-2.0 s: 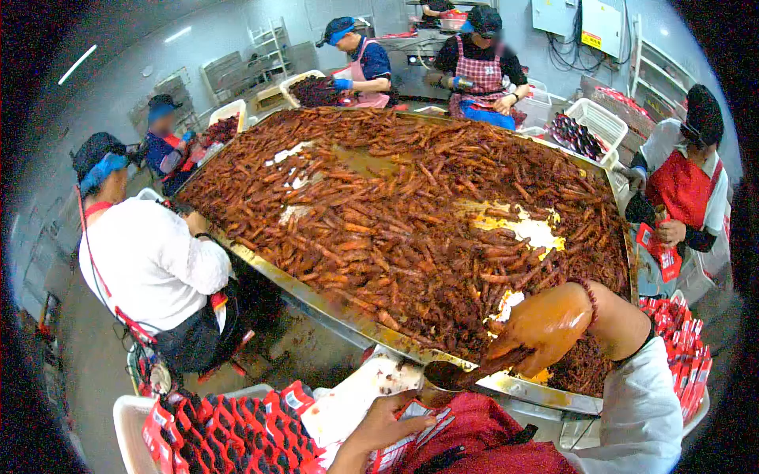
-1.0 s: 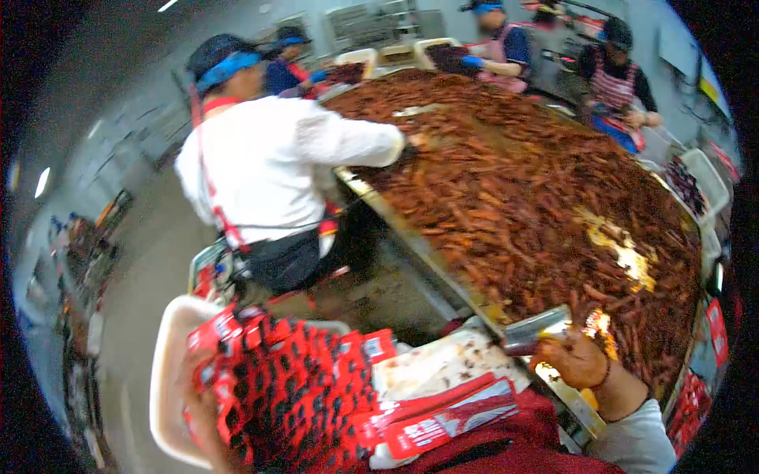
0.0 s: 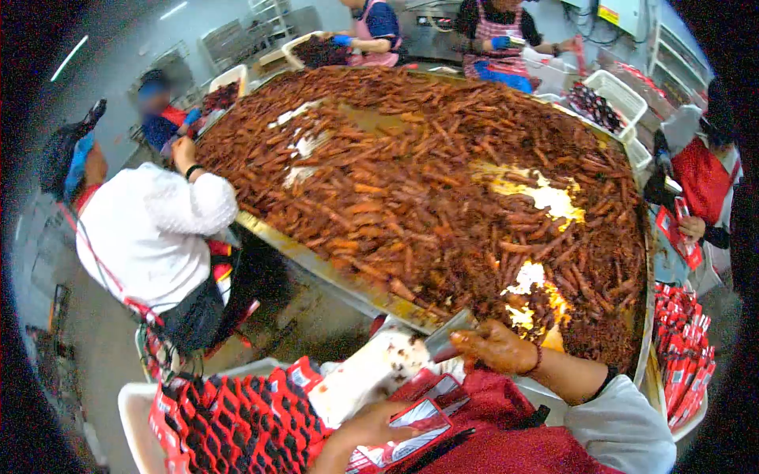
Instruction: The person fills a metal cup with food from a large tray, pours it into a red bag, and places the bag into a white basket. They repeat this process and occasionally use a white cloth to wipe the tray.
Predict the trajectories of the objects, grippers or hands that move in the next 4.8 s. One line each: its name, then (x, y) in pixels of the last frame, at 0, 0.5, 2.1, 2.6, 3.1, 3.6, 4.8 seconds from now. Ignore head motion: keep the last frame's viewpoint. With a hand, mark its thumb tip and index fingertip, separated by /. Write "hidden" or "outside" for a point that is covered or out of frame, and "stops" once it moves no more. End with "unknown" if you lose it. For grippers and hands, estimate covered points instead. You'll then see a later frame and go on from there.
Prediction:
metal funnel cup: (452, 337) (457, 351) (373, 340) (334, 335) (336, 315) (339, 299) hidden
red snack bag: (403, 434) (389, 409) hidden (379, 342) hidden hidden hidden
left hand: (416, 431)/(413, 419) (399, 407)/(387, 404) (388, 356)/(373, 337) (333, 345)/(351, 338) unknown
right hand: (453, 342)/(444, 353) (466, 338)/(446, 353) (511, 243)/(503, 250) (518, 237)/(511, 237) unknown

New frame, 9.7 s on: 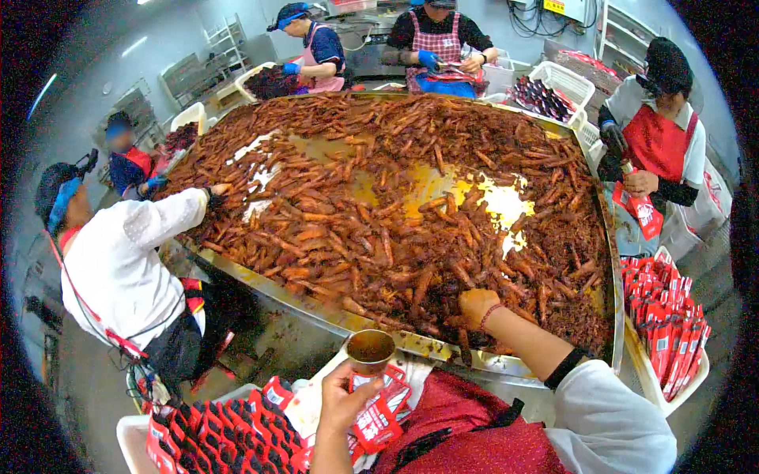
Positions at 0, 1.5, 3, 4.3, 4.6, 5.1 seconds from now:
metal funnel cup: (370, 354) (402, 250) (394, 360) (376, 354) (390, 361) (340, 331)
red snack bag: (372, 417) outside hidden hidden hidden hidden
red snack bag: hidden (326, 415) (360, 398) (360, 408) (357, 418) (185, 466)
sauce-coated food strip: hidden hidden hidden (403, 289) (377, 336) hidden
left hand: (382, 384)/(374, 369) outside (380, 408)/(369, 386) (381, 385)/(378, 379) (391, 398)/(388, 382) (212, 468)/(207, 450)
right hand: (454, 319)/(468, 307) (429, 226)/(400, 228) (399, 363)/(397, 363) (431, 287)/(419, 274) (381, 350)/(376, 330) (338, 328)/(350, 345)

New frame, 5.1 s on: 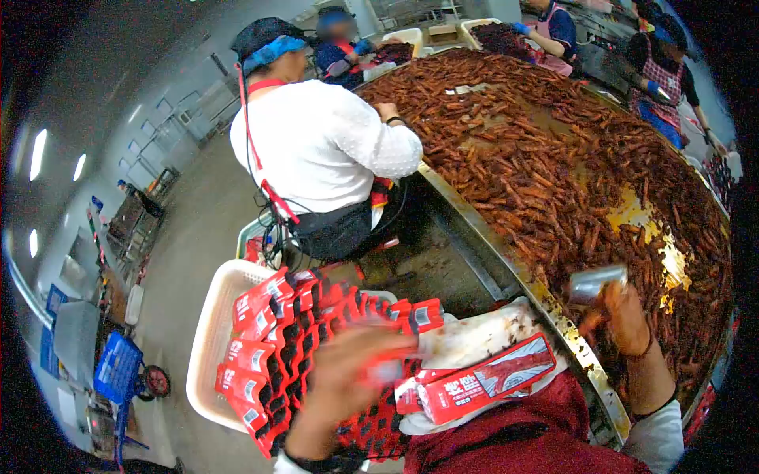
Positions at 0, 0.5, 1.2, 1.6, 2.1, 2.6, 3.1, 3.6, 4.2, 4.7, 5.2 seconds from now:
metal funnel cup: (596, 284) (624, 276) (611, 307) (598, 335) (559, 334) (593, 329) (569, 341) (614, 293) (649, 287) (620, 301) (631, 304)
red snack bag: (489, 379) (489, 379) (509, 376) (536, 360) (527, 379) (553, 365) (524, 369) (255, 347) hidden hidden hidden
red snack bag: hidden hidden hidden hidden hidden hidden hidden (507, 371) (524, 374) (510, 379) (490, 383)
sauce-coated food strip: hidden hidden hidden hidden (651, 281) (665, 270) hidden hidden hidden hidden hidden
left hand: (397, 364)/(410, 342) (442, 368)/(440, 336) (518, 399)/(515, 392) (546, 368)/(538, 355) (558, 369)/(560, 348) (585, 356)/(581, 344) (534, 365)/(545, 331) (270, 359)/(258, 351) (514, 365)/(512, 362) (524, 385)/(521, 356) (459, 345)/(460, 328)
right hand: (611, 279)/(584, 302) (646, 266)/(622, 269) (627, 294)/(597, 308) (618, 314)/(591, 337) (644, 290)/(647, 294) (650, 292)/(641, 284) (566, 366)/(562, 359) (619, 297)/(607, 310) (658, 287)/(638, 292) (628, 296)/(608, 304) (641, 299)/(619, 306)

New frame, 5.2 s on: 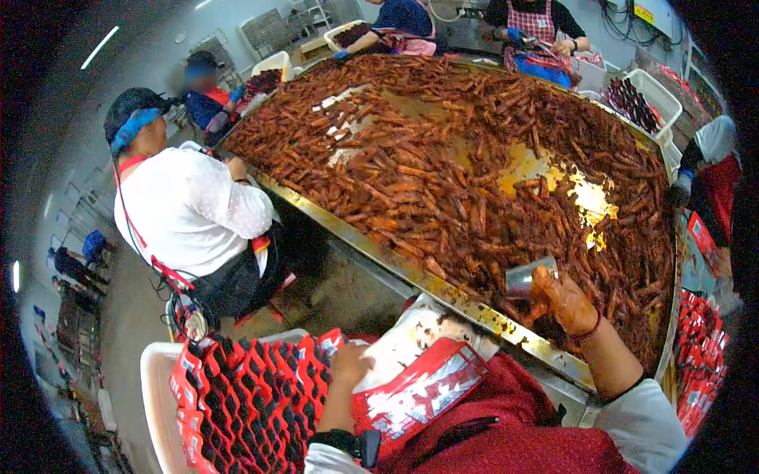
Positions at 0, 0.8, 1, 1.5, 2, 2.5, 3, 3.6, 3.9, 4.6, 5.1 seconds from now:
metal funnel cup: (530, 277) (519, 306) (504, 303) (481, 325) (414, 316) (460, 315) (410, 321) (481, 265) (508, 287) (487, 335) (427, 337)
red snack bag: (421, 389) (416, 389) (425, 386) (432, 376) (414, 362) (447, 371) (291, 388) hidden hidden hidden hidden
red snack bag: hidden hidden hidden hidden hidden hidden (426, 392) (426, 392) (433, 390) (431, 370) (414, 395)
sauce-coated food strip: hidden hidden hidden hidden (479, 210) (474, 285) hidden hidden hidden hidden hidden
left hand: (373, 363)/(369, 346) (457, 411)/(448, 403) (435, 376)/(433, 380) (467, 369)/(464, 351) (415, 337)/(415, 324) (458, 342)/(459, 335) (263, 396)/(270, 377) (412, 392)/(397, 361) (427, 382)/(423, 373) (445, 383)/(439, 363) (428, 373)/(427, 354)
right hand: (540, 270)/(518, 282) (527, 295)/(507, 312) (513, 291)/(494, 312) (478, 360)/(478, 352) (480, 215)/(480, 207) (481, 310)/(476, 275) (415, 333)/(407, 344) (486, 262)/(475, 281) (515, 284)/(495, 306) (479, 360)/(482, 357) (514, 232)/(522, 209)

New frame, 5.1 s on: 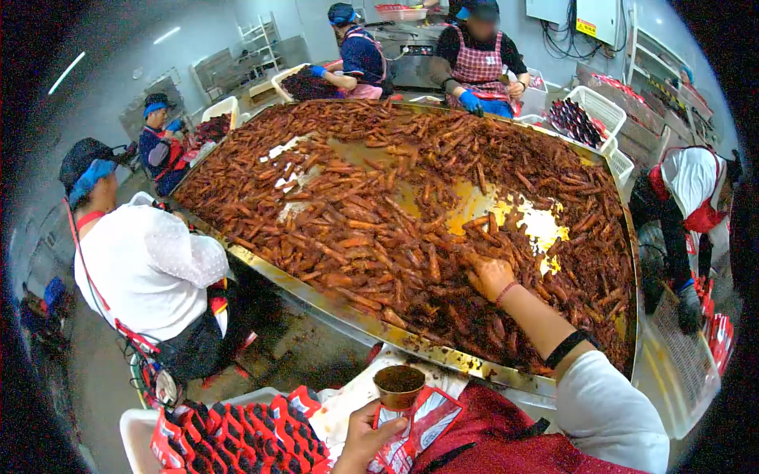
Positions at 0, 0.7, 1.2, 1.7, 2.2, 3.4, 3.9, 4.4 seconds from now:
metal funnel cup: (398, 389) (443, 378) (399, 374) (458, 317) (482, 320) (422, 398) (462, 362) (450, 373)
red snack bag: (395, 438) (416, 420) (207, 441) hidden hidden hidden hidden hidden
red snack bag: hidden hidden (404, 436) (404, 436) (412, 421) (403, 449) (421, 423) (416, 422)
sauce-coated food strip: (470, 261) (446, 358) hidden hidden hidden hidden hidden hidden
sauce-coated food strip: hidden hidden hidden hidden hidden (503, 343) (503, 301) (451, 371)
left hand: (405, 421)/(401, 404) (440, 409)/(431, 386) (201, 458)/(203, 447) (375, 440)/(357, 418) (432, 444)/(422, 440) (417, 429)/(414, 413) (455, 394)/(449, 381) (442, 407)/(437, 381)
right hand: (468, 275)/(473, 252) (448, 372)/(448, 355) (403, 391)/(394, 392) (463, 322)/(451, 331) (487, 317)/(472, 327) (504, 341)/(513, 336) (529, 316)/(510, 301) (489, 400)/(458, 362)

